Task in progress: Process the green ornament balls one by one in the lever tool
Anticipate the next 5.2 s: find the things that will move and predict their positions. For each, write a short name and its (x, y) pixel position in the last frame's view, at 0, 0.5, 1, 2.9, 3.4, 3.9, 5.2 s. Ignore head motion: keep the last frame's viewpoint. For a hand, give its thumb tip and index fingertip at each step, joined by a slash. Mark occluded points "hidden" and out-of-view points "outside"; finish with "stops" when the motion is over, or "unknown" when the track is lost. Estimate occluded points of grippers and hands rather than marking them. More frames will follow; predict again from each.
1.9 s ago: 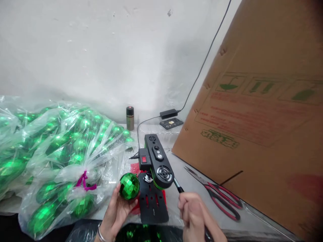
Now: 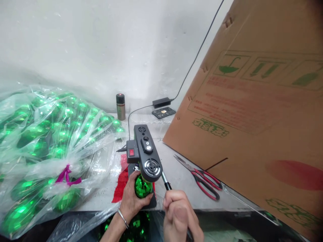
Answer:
green faceted ornament ball: (121, 131) (121, 131) (121, 131) (121, 131) (120, 148) (118, 166) (142, 183)

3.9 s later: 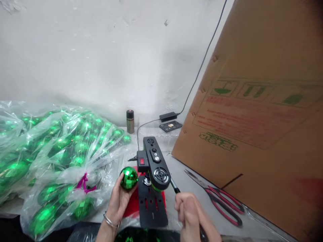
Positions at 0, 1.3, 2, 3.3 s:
green faceted ornament ball: (129, 178) (152, 200) stops
black-handled press lever: (177, 192) (178, 194) (177, 198) (177, 199)
left hand: (124, 169)/(129, 171) (157, 208)/(147, 186) stops
right hand: (186, 193)/(177, 219) (185, 202)/(177, 223) (183, 213)/(174, 229) (186, 216)/(176, 232)

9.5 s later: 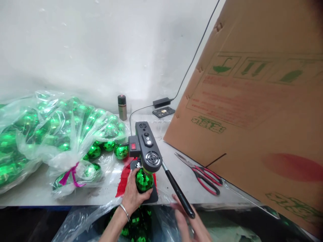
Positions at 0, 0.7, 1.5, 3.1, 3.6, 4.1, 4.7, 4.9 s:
green faceted ornament ball: (121, 151) (121, 151) (121, 151) (121, 151) (121, 151) (124, 162) (127, 178) (132, 176)
right hand: (176, 212)/(170, 200) (172, 190)/(164, 202) (171, 191)/(163, 201) (175, 181)/(166, 203) (174, 181)/(165, 201) (172, 184)/(165, 202) (173, 178)/(166, 197) (173, 176)/(166, 195)

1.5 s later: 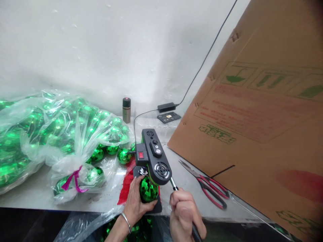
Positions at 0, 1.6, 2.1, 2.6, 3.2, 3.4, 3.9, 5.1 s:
green faceted ornament ball: (125, 155) (125, 155) (125, 155) (127, 168) (130, 185) (135, 183) (144, 186) (148, 188)
black-handled press lever: (176, 190) (176, 186) (175, 186) (174, 186) (175, 184) (175, 182) (175, 184) (174, 187)
right hand: (179, 204)/(169, 214) (187, 197)/(175, 219) (184, 196)/(174, 216) (182, 198)/(172, 217) (184, 193)/(175, 213) (184, 191)/(176, 211) (183, 194)/(174, 213) (178, 201)/(170, 212)

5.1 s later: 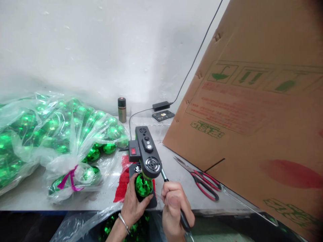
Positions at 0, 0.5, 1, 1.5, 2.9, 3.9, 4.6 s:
black-handled press lever: (167, 182) (167, 181) (167, 182) (166, 181) (167, 178) (168, 174) (169, 177)
left hand: (148, 192)/(136, 175) (149, 192)/(137, 175) (149, 192)/(138, 175) (148, 191)/(137, 174) (125, 187)/(125, 177) unknown
right hand: (169, 193)/(162, 204) (170, 193)/(161, 204) (170, 193)/(161, 203) (170, 192)/(162, 206) (172, 187)/(164, 206) (175, 179)/(165, 199) (174, 183)/(165, 201)

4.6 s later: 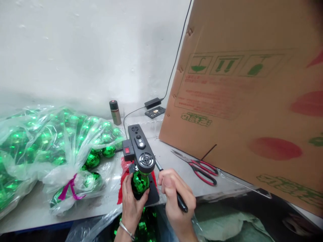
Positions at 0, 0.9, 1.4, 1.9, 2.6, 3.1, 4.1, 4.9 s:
green faceted ornament ball: (140, 182) (145, 184) (145, 186) (146, 185) (147, 185) (147, 183) hidden hidden
left hand: (142, 186)/(131, 174) (149, 189)/(136, 176) (148, 190)/(137, 176) (149, 190)/(137, 176) (149, 189)/(138, 175) (149, 188)/(138, 174) (135, 194)/(132, 181) (116, 168)/(111, 164)
right hand: (166, 176)/(160, 194) (168, 181)/(159, 198) (169, 185)/(160, 200) (169, 186)/(159, 199) (168, 186)/(159, 199) (168, 183)/(160, 199) (168, 180)/(163, 198) (167, 170)/(162, 194)

